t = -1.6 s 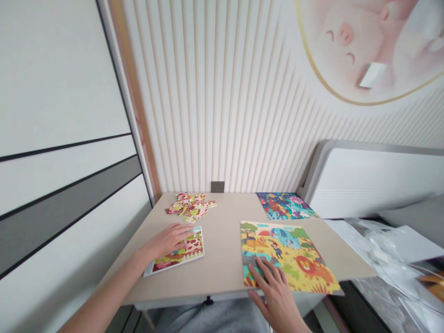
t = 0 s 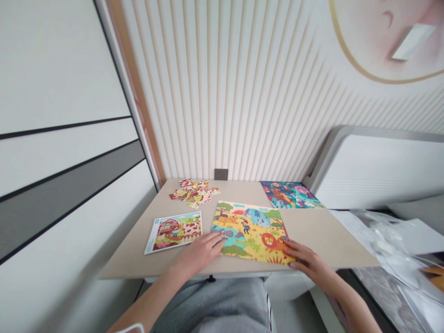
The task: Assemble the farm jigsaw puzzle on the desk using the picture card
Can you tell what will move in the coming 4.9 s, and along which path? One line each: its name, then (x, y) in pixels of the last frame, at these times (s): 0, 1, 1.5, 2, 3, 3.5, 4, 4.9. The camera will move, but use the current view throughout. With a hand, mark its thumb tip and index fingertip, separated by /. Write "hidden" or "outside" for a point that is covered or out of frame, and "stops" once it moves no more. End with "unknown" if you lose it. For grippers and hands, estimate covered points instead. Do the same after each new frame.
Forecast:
left hand: (221, 253)/(227, 244) (218, 242)/(225, 240) (216, 249)/(226, 246) (219, 251)/(228, 248) (220, 255)/(227, 252) (219, 249)/(224, 236) stops
right hand: (292, 264)/(284, 251) (298, 260)/(285, 247) (296, 257)/(284, 247) (290, 260)/(283, 253) (259, 248)/(247, 237) (269, 221)/(271, 212) (273, 215)/(275, 209) (276, 210)/(279, 205)

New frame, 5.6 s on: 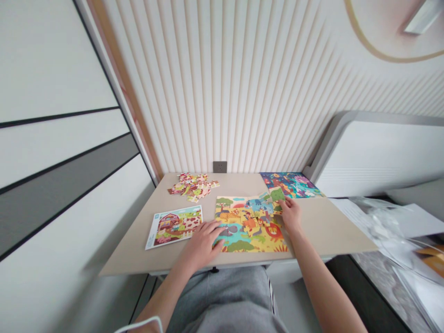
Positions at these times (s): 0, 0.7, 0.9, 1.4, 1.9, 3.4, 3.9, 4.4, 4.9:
left hand: (222, 240)/(227, 230) (223, 241)/(227, 230) (227, 235)/(229, 227) (259, 221)/(252, 204) (249, 219)/(248, 203) (251, 207)/(248, 210) (240, 197)/(239, 203) (247, 208)/(247, 200) (235, 206)/(230, 195)
right hand: (280, 199)/(280, 196) (278, 199)/(279, 196) (278, 199)/(278, 196) (278, 199)/(278, 196) (266, 205)/(269, 200) (260, 200)/(261, 207) (267, 196)/(268, 202) (259, 203)/(259, 198) (248, 203)/(248, 195)

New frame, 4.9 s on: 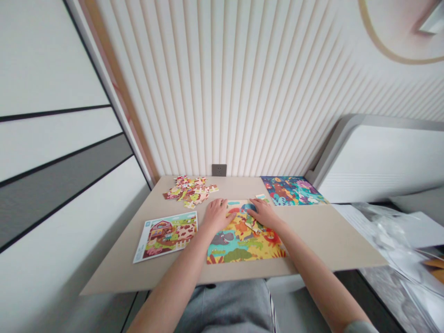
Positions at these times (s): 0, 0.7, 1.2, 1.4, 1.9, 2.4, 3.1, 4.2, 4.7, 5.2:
left hand: (234, 214)/(229, 202) (235, 209)/(232, 199) (235, 209)/(232, 196) (235, 209)/(231, 198) (233, 209)/(232, 196) (232, 203)/(228, 198) (226, 211)/(220, 208) (227, 198)/(225, 206) (234, 208)/(232, 207) (233, 209)/(227, 210)
right hand: (249, 211)/(249, 201) (245, 204)/(245, 198) (248, 202)/(248, 200) (248, 202)/(248, 200) (252, 197)/(253, 197) (253, 195)/(255, 188) (235, 220)/(232, 208) (240, 212)/(240, 208) (244, 206)/(245, 202) (243, 207)/(242, 201)

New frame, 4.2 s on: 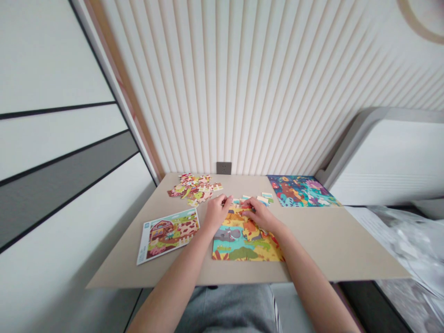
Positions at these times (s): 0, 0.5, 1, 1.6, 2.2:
left hand: (231, 198)/(229, 206) (238, 207)/(237, 206) (238, 209)/(231, 209) (231, 205)/(227, 202) (237, 208)/(237, 200)

